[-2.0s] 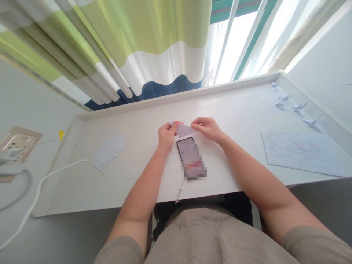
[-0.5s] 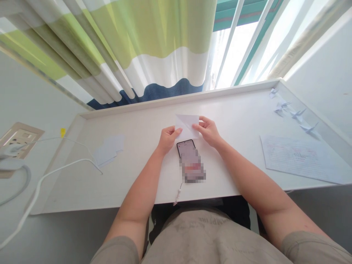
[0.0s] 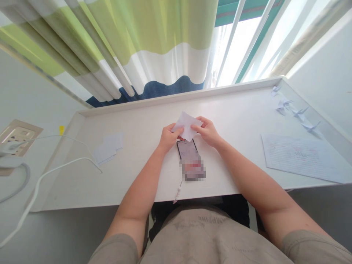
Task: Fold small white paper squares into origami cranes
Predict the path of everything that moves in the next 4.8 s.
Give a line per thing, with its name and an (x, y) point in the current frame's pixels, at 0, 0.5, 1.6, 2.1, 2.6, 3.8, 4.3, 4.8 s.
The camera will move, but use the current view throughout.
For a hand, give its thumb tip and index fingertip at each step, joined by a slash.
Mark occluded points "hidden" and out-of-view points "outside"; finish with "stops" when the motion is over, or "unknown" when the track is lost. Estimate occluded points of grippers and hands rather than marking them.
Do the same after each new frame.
white origami paper square: (187, 126) (187, 125) (182, 124) (183, 118) (187, 124) stops
left hand: (186, 128)/(184, 127) (182, 128)/(182, 126) (174, 118)/(175, 120) (181, 122)/(171, 119) (184, 126)/(180, 122) (185, 127)/(183, 124) (184, 126)/(182, 123) (185, 127)/(181, 121)
right hand: (190, 126)/(193, 125) (192, 126)/(193, 124) (190, 128)/(188, 126) (190, 122)/(186, 126) (188, 125)/(185, 126) (189, 127)/(188, 123) (188, 127)/(187, 124) (191, 124)/(190, 121)

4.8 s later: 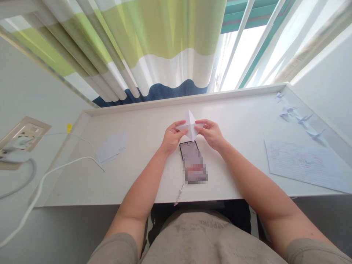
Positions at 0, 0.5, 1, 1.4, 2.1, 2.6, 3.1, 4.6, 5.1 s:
left hand: (189, 130)/(185, 123) (186, 128)/(181, 120) (186, 128)/(180, 124) (183, 126)/(175, 118) (185, 128)/(181, 123) (188, 130)/(185, 125) (190, 129)/(183, 130) (190, 130)/(187, 123) (190, 129)/(186, 129)

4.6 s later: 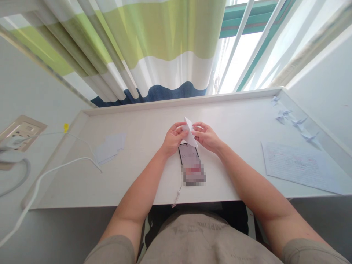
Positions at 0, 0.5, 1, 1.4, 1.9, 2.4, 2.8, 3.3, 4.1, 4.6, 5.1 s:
white origami paper square: (189, 133) (189, 132) (189, 131) (190, 130) (190, 128) (189, 125) (189, 123) (189, 125) (192, 125) (189, 128) (188, 128)
right hand: (191, 132)/(194, 128) (191, 132)/(193, 130) (193, 131)/(193, 125) (195, 130)/(195, 123) (193, 129)/(193, 125) (191, 130)/(191, 124) (192, 131)/(192, 123) (193, 130)/(193, 122) (190, 134)/(189, 122) (189, 132)/(188, 123) (190, 131)/(188, 127)

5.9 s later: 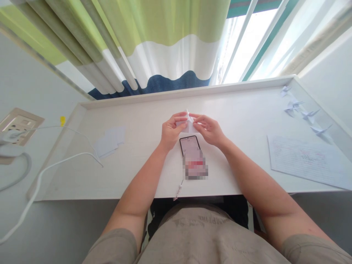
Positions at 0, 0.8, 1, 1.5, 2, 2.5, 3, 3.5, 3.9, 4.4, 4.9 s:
left hand: (189, 123)/(187, 120) (189, 122)/(187, 118) (189, 122)/(188, 119) (191, 124)/(191, 121) (189, 123)/(190, 121) (187, 122)/(188, 121) (190, 123)/(190, 123) (191, 123)/(190, 124) (190, 123)/(190, 124) (191, 123)/(191, 124) (188, 120)/(178, 117)
right hand: (193, 125)/(194, 126) (191, 125)/(190, 120) (191, 125)/(190, 122) (194, 123)/(192, 124) (194, 123)/(191, 122) (192, 124)/(191, 115) (191, 124)/(190, 122) (191, 123)/(191, 125) (192, 123)/(191, 125) (192, 122)/(191, 125) (193, 121)/(194, 117)

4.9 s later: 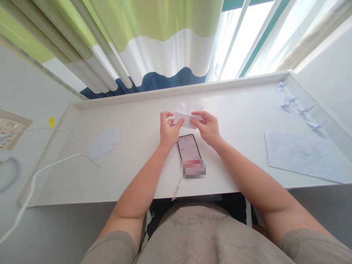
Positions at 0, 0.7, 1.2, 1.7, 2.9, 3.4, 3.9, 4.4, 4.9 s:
left hand: (184, 119)/(174, 116) (191, 124)/(184, 120) (185, 121)/(183, 121) (187, 124)/(184, 124) (185, 121)/(183, 122) stops
right hand: (190, 119)/(191, 116) (189, 121)/(192, 117) (192, 117)/(195, 113) (192, 120)/(191, 109) (187, 126)/(187, 125) (189, 121)/(189, 123) (192, 117)/(191, 119) (191, 118)/(191, 120) (187, 123)/(190, 124)

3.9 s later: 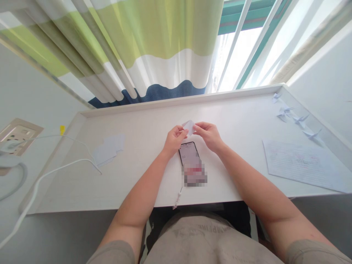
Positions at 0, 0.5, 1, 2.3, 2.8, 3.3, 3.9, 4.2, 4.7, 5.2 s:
right hand: (193, 126)/(192, 128) (192, 127)/(192, 129) (188, 131)/(191, 132) (190, 128)/(191, 129) (192, 127)/(192, 127) (192, 126)/(193, 124) (190, 129)/(191, 129) stops

